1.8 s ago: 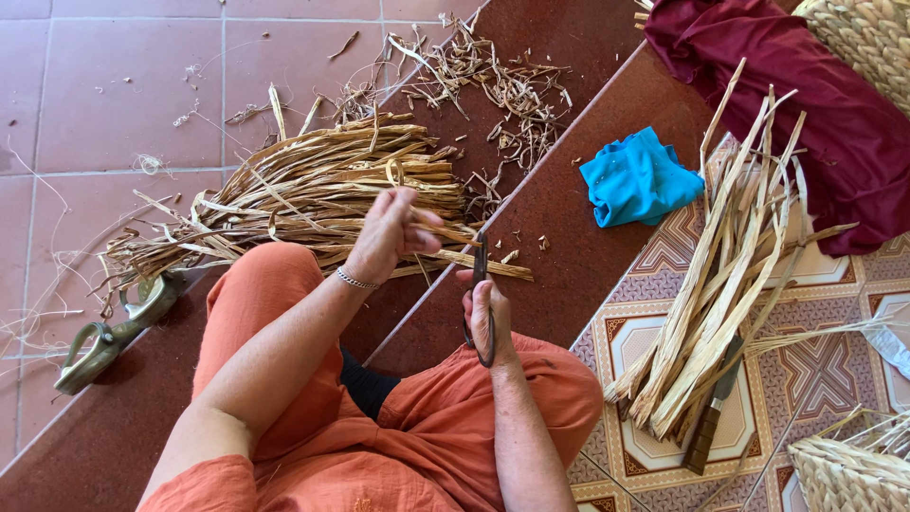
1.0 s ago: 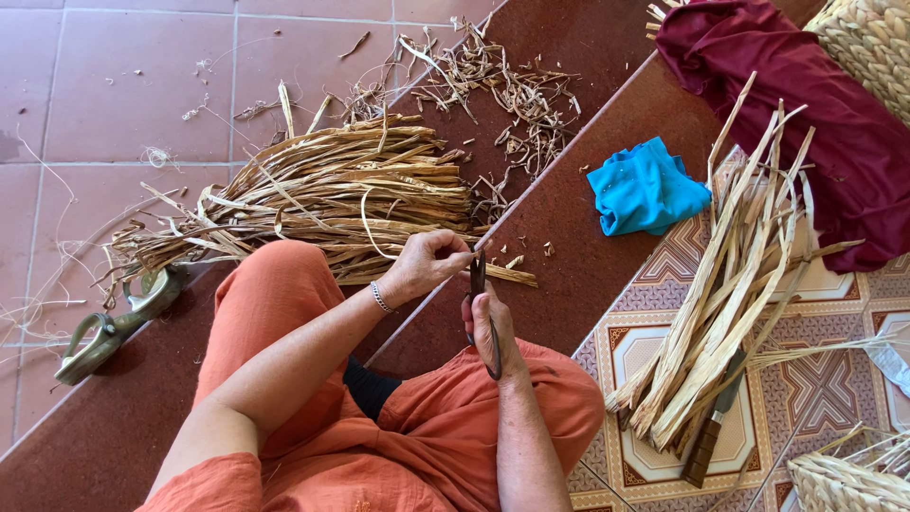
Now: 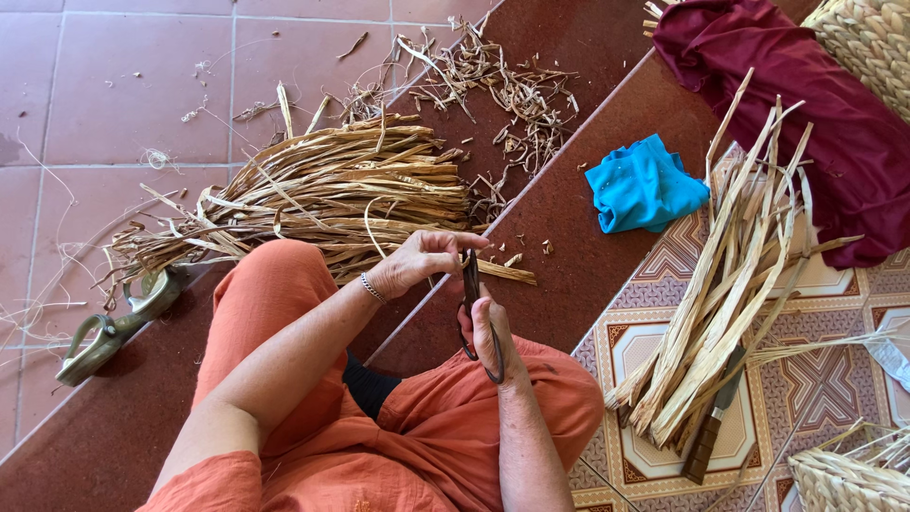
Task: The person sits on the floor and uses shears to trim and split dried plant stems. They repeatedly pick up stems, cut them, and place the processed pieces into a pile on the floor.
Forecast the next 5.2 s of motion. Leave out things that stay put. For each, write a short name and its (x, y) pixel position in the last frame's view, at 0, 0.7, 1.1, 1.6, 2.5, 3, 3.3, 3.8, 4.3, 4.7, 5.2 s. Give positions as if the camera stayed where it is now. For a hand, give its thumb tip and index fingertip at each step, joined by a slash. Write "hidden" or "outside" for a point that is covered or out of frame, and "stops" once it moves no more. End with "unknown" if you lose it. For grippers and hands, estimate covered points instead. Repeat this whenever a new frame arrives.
black metal shears: (475, 310) (501, 304) (517, 288) (508, 305) (508, 305) (508, 305) (508, 305) (510, 304) (559, 276) (543, 259) (503, 264)
thin curled dried stem: (371, 236) (371, 247) (377, 237) (445, 261) outside outside hidden hidden hidden hidden hidden
long flat dried stem: (427, 252) (427, 252) (427, 252) (427, 252) (427, 252) (427, 252) (427, 252) (415, 267) (376, 295) (382, 279) (363, 311)
left hand: (453, 267)/(444, 269) (460, 274)/(454, 281) (463, 253)/(457, 249) (496, 359)/(498, 348) (410, 294)/(413, 293) (412, 273)/(417, 266) (383, 227)/(388, 221) (464, 278)/(464, 267) (463, 277)/(460, 275) (446, 299)/(447, 296) (472, 266)/(474, 257)
right hand: (488, 296)/(455, 292) (534, 292)/(480, 292) (508, 291)/(534, 272) (482, 307)/(490, 279) outside outside (629, 434)/(633, 426) (509, 321)/(529, 302) (558, 269)/(557, 267) (515, 256)/(545, 248) (482, 272)/(500, 247)

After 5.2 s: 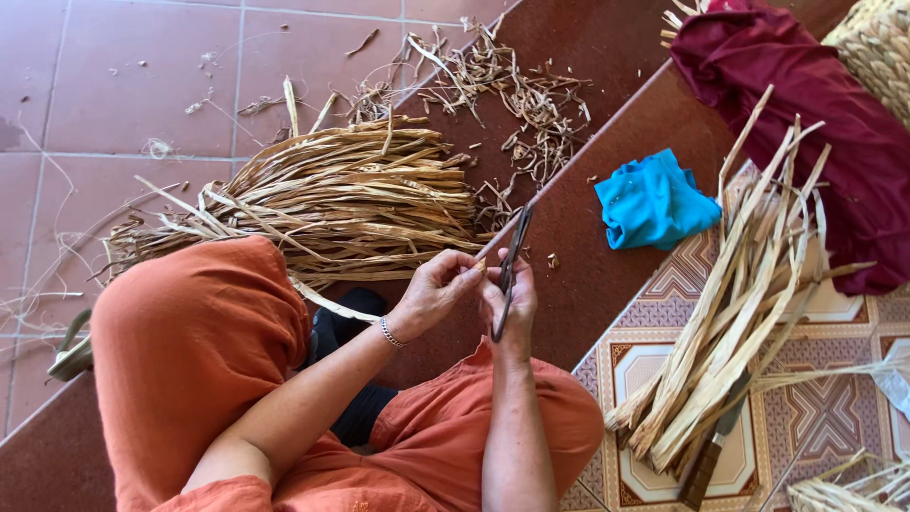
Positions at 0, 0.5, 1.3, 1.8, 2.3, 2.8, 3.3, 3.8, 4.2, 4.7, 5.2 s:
black metal shears: (508, 273) (466, 292) (463, 297) (515, 281) (525, 287) stops
long flat dried stem: (363, 316) (345, 298) (343, 297) (343, 304) (354, 306) (376, 304) (401, 333) (432, 351) (451, 352) (479, 280) (429, 290)
left hand: (475, 274)/(478, 264) (452, 247)/(452, 242) (449, 257)/(449, 252) (443, 255)/(459, 242) (466, 264)/(467, 249) (509, 285)/(493, 295) (504, 338)/(497, 349) (425, 358)/(417, 368) (347, 359)/(340, 371) (330, 214)/(345, 201) (399, 224)/(398, 195)
right hand: (485, 280)/(505, 255) (446, 286)/(468, 256) (444, 296)/(465, 258) (500, 280)/(519, 273) (518, 283)/(540, 271) (526, 271)/(511, 264) (614, 284)/(598, 280) (649, 300)/(634, 296) (700, 333)/(685, 328) (655, 303)/(688, 308) (420, 278)/(417, 276)

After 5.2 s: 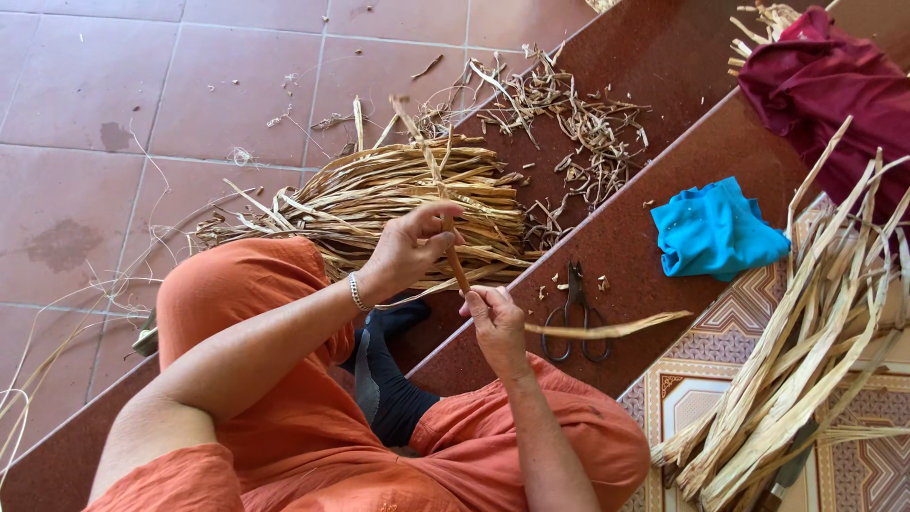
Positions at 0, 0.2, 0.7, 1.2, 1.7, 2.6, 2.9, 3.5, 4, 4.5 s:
black metal shears: (576, 313) (576, 313) (576, 313) (579, 309) (571, 312) (498, 313) (496, 311) (556, 303) (555, 314) (555, 314)
long flat dried stem: (476, 306) (465, 303) (398, 327) (387, 352) (379, 363) (368, 354) (369, 356) (383, 363) (403, 319) (555, 185)
left hand: (453, 238)/(455, 210) (442, 216)/(430, 194) (425, 181)/(432, 185) (461, 228)/(464, 235) (468, 254)/(470, 256) (473, 252)/(471, 253) (481, 264)/(471, 268) (451, 214)/(452, 214) (338, 120)/(343, 125) (278, 125)/(302, 118)
right hand: (468, 294)/(465, 291) (462, 293)/(463, 297) (411, 331)/(422, 346) (544, 302)/(553, 298) (562, 327)/(587, 316) (501, 298)/(485, 284) (493, 296)/(483, 292) (548, 309)/(575, 284) (481, 331)/(479, 316) (568, 327)/(568, 322)

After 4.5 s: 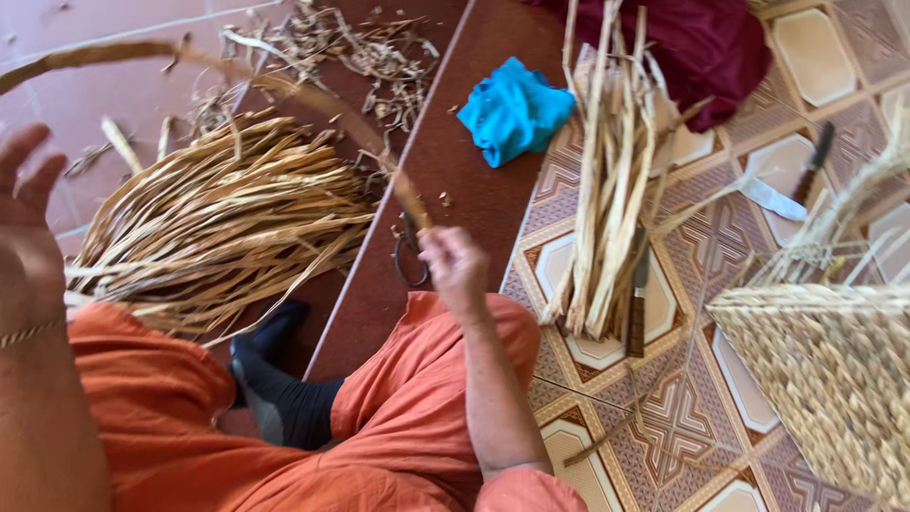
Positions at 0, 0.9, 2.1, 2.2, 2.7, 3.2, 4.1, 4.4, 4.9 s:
long flat dried stem: (263, 78) (650, 171) (575, 144) stops
tapered flat dried stem: hidden hidden (289, 294) (291, 287) (339, 285) (322, 299) (320, 307) (325, 306) (351, 309)
left hand: outside/(5, 149) (226, 210)/(213, 183) (320, 260)/(319, 249) (323, 256)/(320, 244) (353, 283)/(349, 264) (388, 237)/(392, 233) (379, 236)/(379, 239) (390, 241)/(385, 243) (403, 234)/(407, 249)
right hand: (423, 236)/(422, 232) (597, 271)/(602, 274) (393, 236)/(394, 241) (388, 230)/(381, 241) (433, 207)/(425, 197) (403, 224)/(402, 207) (387, 235)/(390, 233) (399, 228)/(395, 231) (411, 212)/(394, 215)

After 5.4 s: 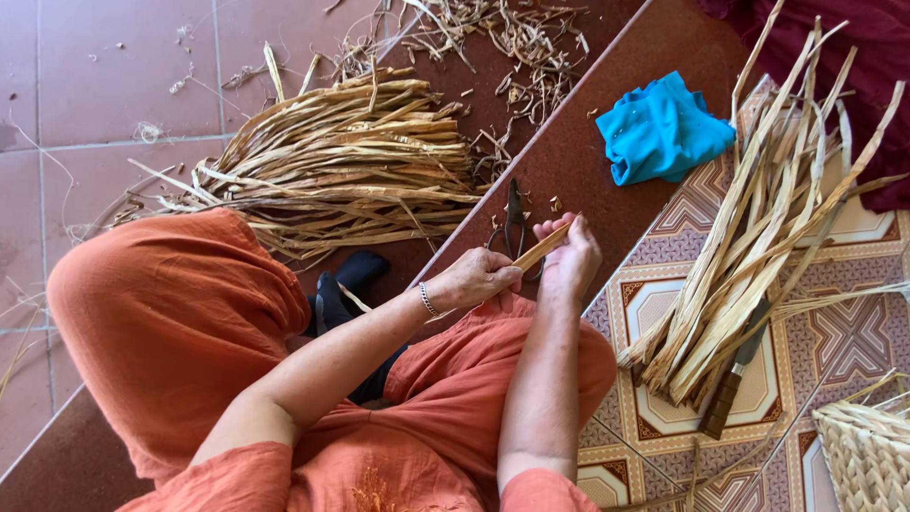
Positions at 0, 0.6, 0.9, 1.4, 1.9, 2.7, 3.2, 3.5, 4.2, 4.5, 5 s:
black metal shears: (515, 230) (515, 230) (515, 230) (515, 230) (515, 230) (533, 234) (479, 257) (478, 258) (538, 237) (535, 246) (535, 246)
tapered flat dried stem: (455, 302) (469, 313) (458, 277) (470, 267) (458, 257) (428, 211) (435, 216) (437, 217) (458, 215) (474, 241) (419, 260)
left hand: (519, 270)/(513, 292) (446, 330)/(442, 345) (460, 283)/(459, 298) (461, 276)/(459, 296) (433, 279)/(445, 262) (411, 213)/(415, 219) (413, 228)/(409, 232) (414, 231)/(410, 233) (418, 262)/(421, 231) (429, 288)/(440, 256) (312, 305)/(329, 283)
right hand: (583, 217)/(569, 216) (650, 229)/(636, 226) (597, 212)/(566, 214) (511, 216)/(507, 222) (520, 209)/(507, 225) (520, 232)/(547, 224) (477, 268)/(475, 236) (473, 262)/(470, 243) (526, 246)/(549, 234) (514, 233)/(517, 199) (541, 221)/(545, 200)

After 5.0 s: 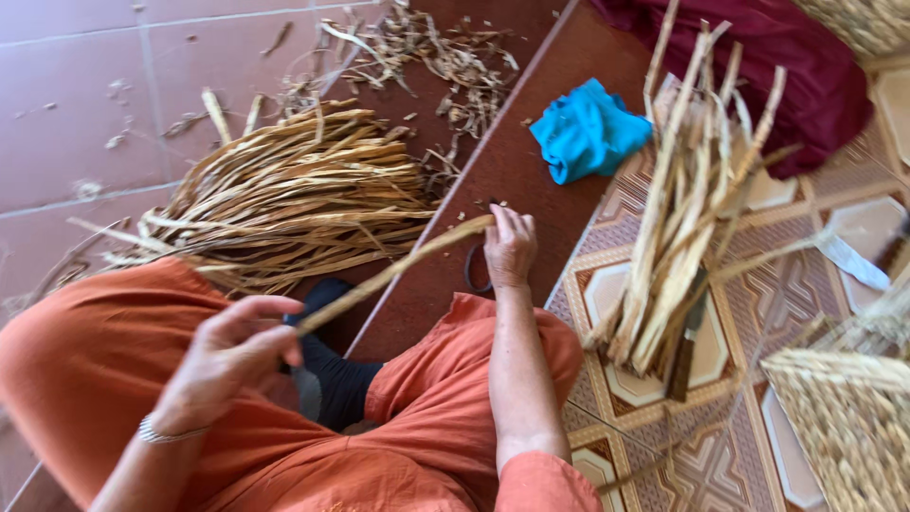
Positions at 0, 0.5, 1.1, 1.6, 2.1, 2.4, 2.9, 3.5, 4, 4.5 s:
tapered flat dried stem: (384, 276) (702, 240) (682, 218) hidden hidden hidden hidden hidden hidden hidden
long kinked dried stem: hidden hidden hidden (319, 255) (353, 264) (371, 285) (345, 313) (347, 311) (353, 323) (387, 326)
left hand: (284, 332)/(299, 309) (254, 295)/(271, 283) (286, 241)/(295, 240) (342, 235)/(343, 204) (381, 241)/(381, 243) (391, 278)/(392, 281) (465, 236)/(469, 222) (470, 241)/(464, 238) (474, 236)/(479, 244) (463, 292)/(462, 302)
right hand: (494, 225)/(494, 205) (664, 282)/(669, 281) (628, 274)/(638, 286) (466, 223)/(473, 231) (448, 220)/(441, 216) (509, 207)/(507, 192) (485, 224)/(492, 221) (493, 216)/(491, 220) (487, 213)/(473, 214) (549, 214)/(543, 213)

